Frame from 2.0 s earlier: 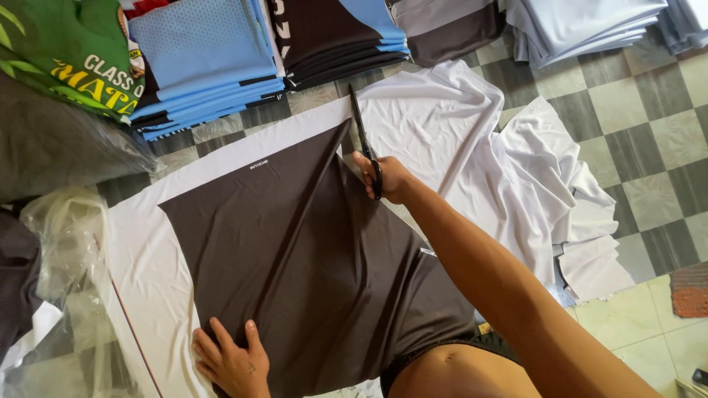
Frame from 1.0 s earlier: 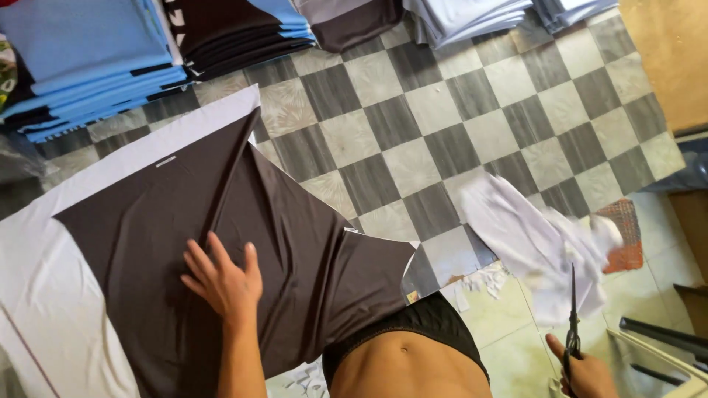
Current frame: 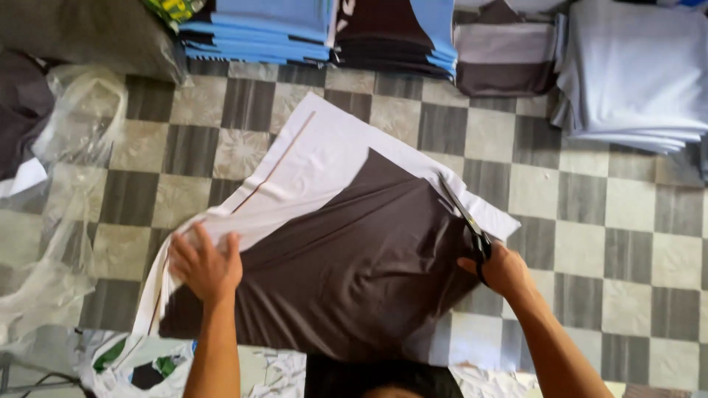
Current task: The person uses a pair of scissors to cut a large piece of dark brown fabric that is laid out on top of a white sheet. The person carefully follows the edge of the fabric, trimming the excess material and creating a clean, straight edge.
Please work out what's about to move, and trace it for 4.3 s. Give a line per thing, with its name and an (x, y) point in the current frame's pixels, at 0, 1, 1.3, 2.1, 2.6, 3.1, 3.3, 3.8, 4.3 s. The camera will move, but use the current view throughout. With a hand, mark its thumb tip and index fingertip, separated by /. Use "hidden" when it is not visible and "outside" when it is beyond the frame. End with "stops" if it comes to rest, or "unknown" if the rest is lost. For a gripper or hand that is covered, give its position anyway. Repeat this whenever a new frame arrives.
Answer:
black scissors: (471, 229) (476, 257) (490, 293) outside outside outside outside outside outside
dark brown fabric panel with white border: (343, 265) (272, 201) (275, 209) (314, 236) (297, 239) (297, 246) stops
left hand: (234, 237)/(195, 223) (156, 169)/(128, 149) (193, 231)/(166, 209) (441, 356)/(449, 326) (399, 336)/(400, 297) stops
right hand: (462, 262)/(485, 252) (452, 272)/(462, 294) (467, 306)/(481, 316) outside outside outside outside outside outside

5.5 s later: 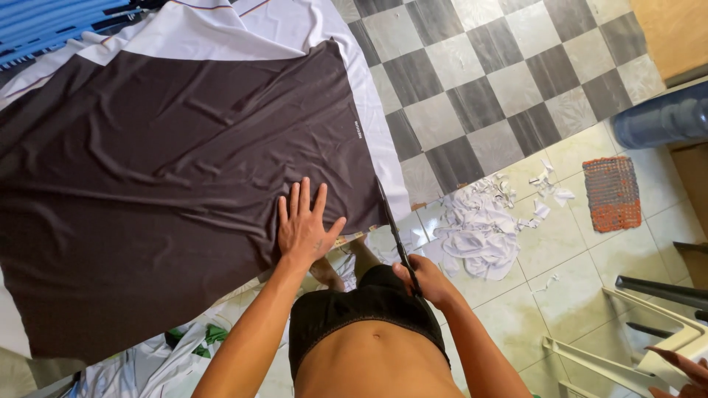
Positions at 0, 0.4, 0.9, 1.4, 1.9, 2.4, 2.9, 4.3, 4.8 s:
black scissors: (399, 245) (397, 238) (394, 231) (394, 233) (388, 220) (386, 211) (384, 203) (379, 191) (376, 186)
dark brown fabric panel with white border: (188, 186) (183, 182) (181, 181) (180, 181) (176, 181) (179, 185) (178, 184) (179, 178) (175, 176)
left hand: (343, 220)/(323, 185) (343, 224)/(322, 189) (346, 229)/(323, 193) (347, 231)/(324, 195) (346, 237)/(323, 201) (347, 242)/(323, 206) (344, 247)/(323, 213) (257, 244)/(229, 223) (249, 250)/(216, 229)
right hand: (390, 266)/(403, 278) (386, 256)/(400, 269) (382, 249)/(398, 265) (384, 251)/(399, 266) (373, 230)/(388, 247) (371, 219)/(387, 235) (370, 213)/(385, 229) (367, 203)/(386, 225) (363, 190)/(380, 210)

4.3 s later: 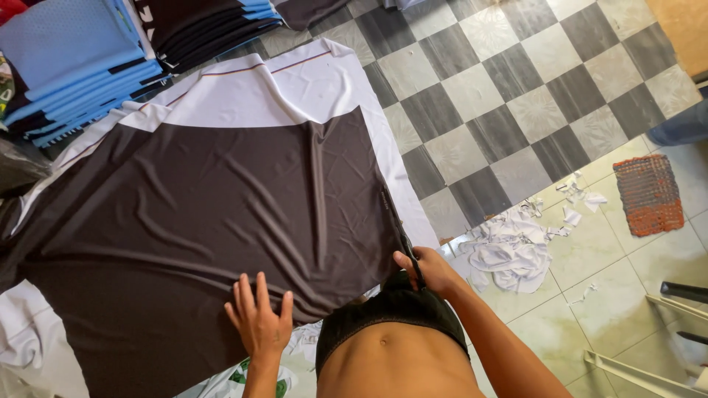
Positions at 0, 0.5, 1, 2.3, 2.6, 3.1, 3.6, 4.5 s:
black scissors: (404, 239) (401, 233) (396, 220) (385, 175) (383, 168) (378, 154) (375, 145) (423, 171)
left hand: (288, 295)/(260, 275) (280, 300)/(249, 282) (278, 299)/(248, 281) (278, 294)/(248, 279) (278, 293)/(249, 279) (278, 292)/(248, 278) (279, 293)/(250, 279) (390, 246)/(377, 217)
right hand: (393, 252)/(413, 273) (388, 239)/(406, 257) (384, 229)/(404, 247) (374, 183)/(395, 202) (373, 177)/(393, 192) (366, 161)/(387, 177) (364, 155)/(384, 164) (408, 185)/(429, 194)

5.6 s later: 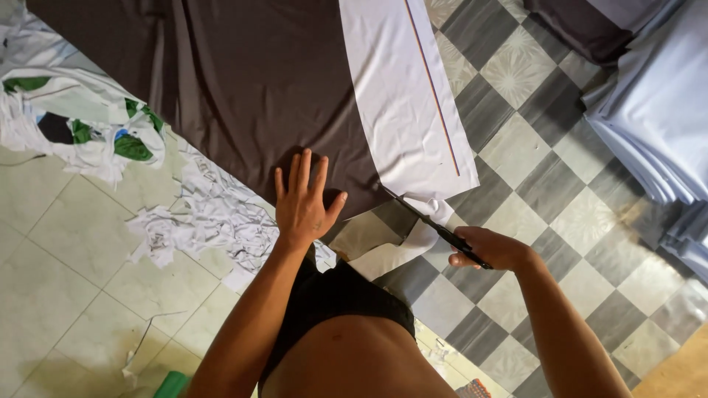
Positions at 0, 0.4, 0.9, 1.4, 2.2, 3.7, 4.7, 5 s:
black scissors: (440, 230) (438, 228) (437, 230) (435, 233) (422, 246) (399, 237) (385, 215) (381, 209)
dark brown fabric panel with white border: (254, 77) (260, 85) (261, 90) (260, 92) (248, 85) (237, 75) (221, 60) (220, 59)
left hand: (346, 192)/(325, 158) (347, 193)/(325, 156) (348, 194)/(324, 156) (347, 194)/(323, 157) (346, 196)/(322, 159) (357, 206)/(343, 169) (355, 217)/(341, 178) (355, 221)/(342, 181)
right hand: (447, 264)/(460, 256) (440, 259)/(451, 252) (440, 261)/(451, 256) (440, 263)/(451, 260) (419, 270)/(431, 275) (390, 256)/(404, 267) (371, 236)/(388, 250) (369, 229)/(385, 242)

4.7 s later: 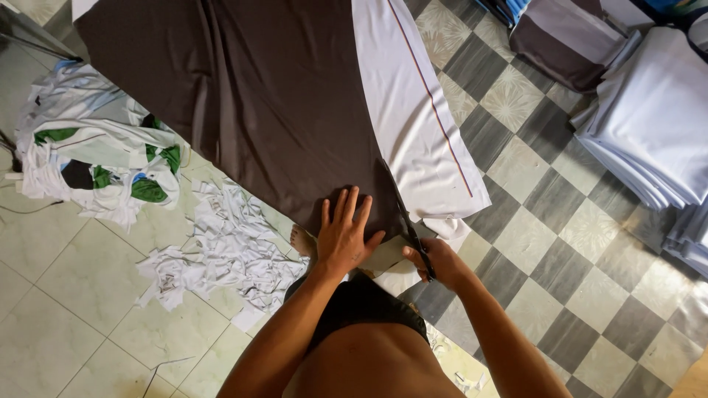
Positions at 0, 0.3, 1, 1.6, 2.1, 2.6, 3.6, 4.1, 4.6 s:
black scissors: (410, 229) (407, 223) (400, 214) (396, 206) (392, 201) (389, 194) (385, 185) stops
dark brown fabric panel with white border: (265, 99) (265, 99) (264, 90) (263, 90) (262, 88) stops
left hand: (383, 233)/(370, 196) (383, 236)/(370, 200) (383, 246)/(372, 208) (384, 254)/(371, 218) (384, 258)/(373, 221) (384, 263)/(373, 227) (382, 273)/(372, 245) (383, 277)/(375, 248) (380, 259)/(377, 236)
right hand: (399, 249)/(416, 262) (397, 243)/(412, 254) (388, 232)/(403, 246) (384, 220)/(396, 236) (381, 214)/(393, 230) (376, 202)/(387, 220) (374, 192)/(387, 214) (370, 187)/(386, 208) (368, 185)/(384, 208)

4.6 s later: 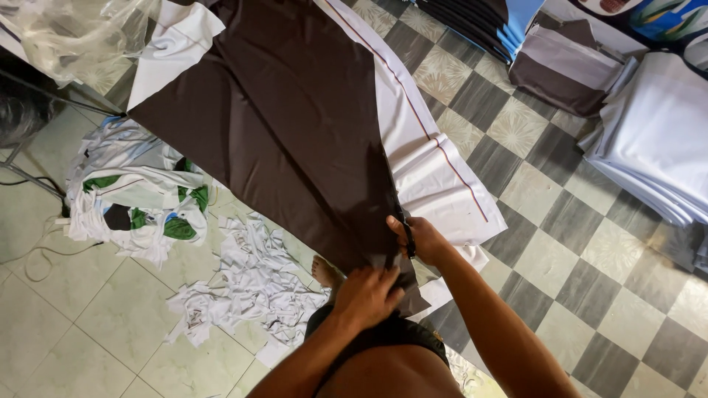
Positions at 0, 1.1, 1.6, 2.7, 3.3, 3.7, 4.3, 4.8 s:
black scissors: (399, 211) (392, 198) (409, 231) (395, 207) (388, 191) (388, 179) (387, 196) (384, 193)
dark brown fabric panel with white border: (290, 133) (284, 129) (277, 122) (280, 107) (286, 108) stops
left hand: (402, 288)/(398, 265) (371, 272)/(362, 235) (317, 213)/(301, 184) (278, 155)/(257, 132) stops
right hand: (387, 217)/(403, 238) (377, 202)/(389, 221) (399, 241)/(413, 262) (382, 218)/(394, 234) (373, 200)/(385, 216) (372, 185)/(383, 202) (369, 209)/(391, 223) (366, 201)/(384, 216)

